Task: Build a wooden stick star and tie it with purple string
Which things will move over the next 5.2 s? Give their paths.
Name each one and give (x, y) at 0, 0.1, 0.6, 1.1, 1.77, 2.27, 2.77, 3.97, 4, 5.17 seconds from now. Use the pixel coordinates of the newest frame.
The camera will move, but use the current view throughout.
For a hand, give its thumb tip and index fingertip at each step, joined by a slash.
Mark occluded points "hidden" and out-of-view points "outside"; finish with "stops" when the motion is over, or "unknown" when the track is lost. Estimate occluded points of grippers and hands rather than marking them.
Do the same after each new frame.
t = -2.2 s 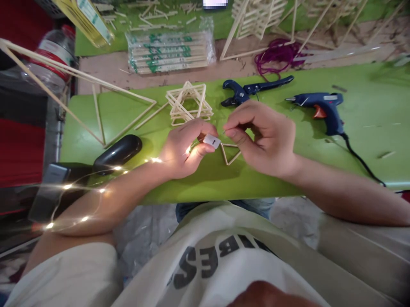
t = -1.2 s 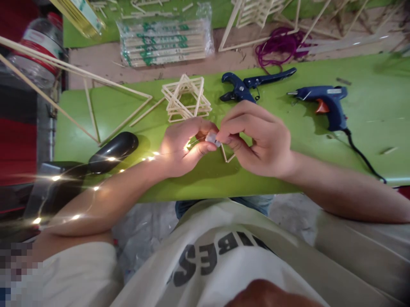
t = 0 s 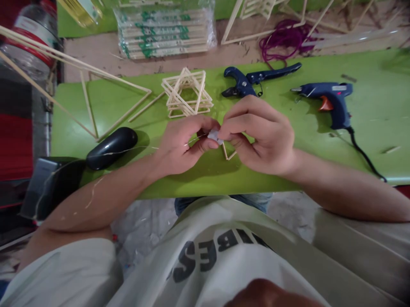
fairy light string with white battery box: (214, 136) (214, 135) (214, 134) (218, 130) (212, 126) (212, 126) (214, 130) stops
left hand: (225, 147)/(220, 134) (223, 152)/(219, 136) (225, 146)/(219, 134) (223, 139)/(218, 128) (226, 138)/(210, 130) (224, 134)/(209, 127) (226, 139)/(213, 131) (224, 135)/(213, 131) stops
right hand: (228, 129)/(219, 138) (229, 130)/(218, 139) (231, 129)/(218, 140) (230, 127)/(227, 131) (219, 134)/(218, 136) (226, 129)/(217, 132) (230, 129)/(216, 134) (225, 138)/(218, 137) (224, 138)/(218, 137) (232, 136)/(217, 141)

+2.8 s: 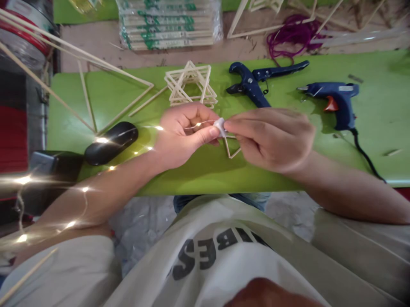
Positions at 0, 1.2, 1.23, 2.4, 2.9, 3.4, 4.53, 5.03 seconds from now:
fairy light string with white battery box: (220, 127) (220, 130) (220, 130) (219, 130) (221, 132) (224, 128) hidden outside
left hand: (234, 136)/(218, 128) (231, 133)/(217, 129) (231, 133)/(217, 128) (234, 133)/(217, 131) (227, 148)/(219, 132) (233, 142)/(216, 129) (125, 31)/(158, 72) (196, 83)/(177, 68)
right hand: (237, 126)/(222, 131) (230, 135)/(223, 134) (230, 136)/(223, 134) (238, 133)/(222, 139) (229, 129)/(223, 134) (223, 138)/(219, 125) unknown

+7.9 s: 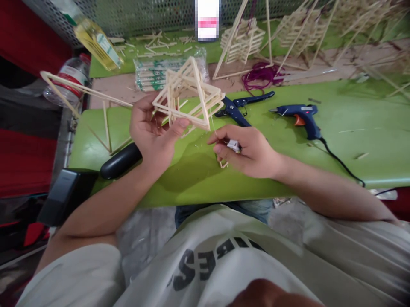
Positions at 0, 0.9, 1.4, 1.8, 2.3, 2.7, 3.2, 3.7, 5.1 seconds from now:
fairy light string with white battery box: (234, 146) (298, 97) (250, 120) (225, 132) (211, 132) (199, 155) hidden hidden (220, 135)
layered wooden stick star: (188, 96) (198, 107) (221, 134) (208, 127) (208, 120) (207, 122) (187, 95) (208, 115) (223, 158)
left hand: (185, 127)/(158, 98) (203, 149)/(172, 105) (224, 160)/(205, 126) (219, 155)/(197, 124) (202, 151)/(182, 114) (194, 157)/(175, 112) (194, 146)/(152, 98) (206, 150)/(185, 105) (215, 172)/(220, 135)
right hand: (213, 149)/(211, 148) (275, 82)/(273, 104) unknown

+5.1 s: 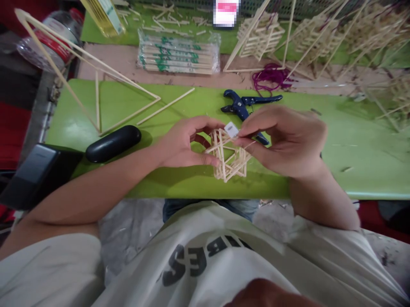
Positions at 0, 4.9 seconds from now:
right hand: (235, 144)/(241, 140) (213, 145)/(213, 135)

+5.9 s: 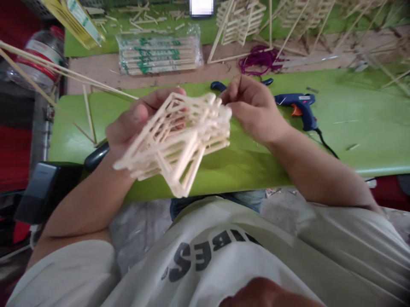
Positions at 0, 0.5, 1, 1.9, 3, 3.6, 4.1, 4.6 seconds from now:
fairy light string with white battery box: (227, 108) (234, 113) (224, 121) (228, 117) (213, 127) (202, 109) hidden hidden
layered wooden stick star: (179, 141) (202, 136) (202, 133) (202, 132) (204, 134) (193, 125) (167, 104) (178, 106)
left hand: (144, 90)/(176, 100) (186, 117)/(184, 102) (194, 133)/(184, 103) (195, 132)/(184, 103) (194, 135)/(184, 104) (164, 95)/(176, 94) (105, 55)/(158, 87) unknown
right hand: (220, 110)/(235, 97) (230, 114)/(242, 96) (218, 123)/(237, 108) (226, 121)/(228, 119) (217, 140)/(208, 124) unknown

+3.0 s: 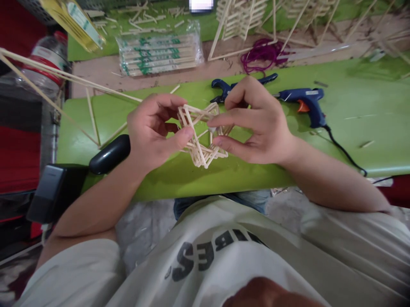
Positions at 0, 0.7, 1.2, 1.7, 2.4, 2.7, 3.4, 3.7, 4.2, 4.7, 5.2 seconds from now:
fairy light string with white battery box: (213, 127) (201, 109) hidden hidden (191, 98) stops
layered wooden stick star: (204, 135) (192, 126) (166, 105) (177, 106) (187, 107) stops
small wooden stick triangle: (203, 143) (203, 143) (203, 143) (203, 143) (206, 141) (207, 142) (201, 137) (199, 138) (191, 135) (185, 139) (193, 139)
left hand: (194, 136)/(183, 104) (162, 96)/(176, 94) (102, 58)/(157, 88) unknown

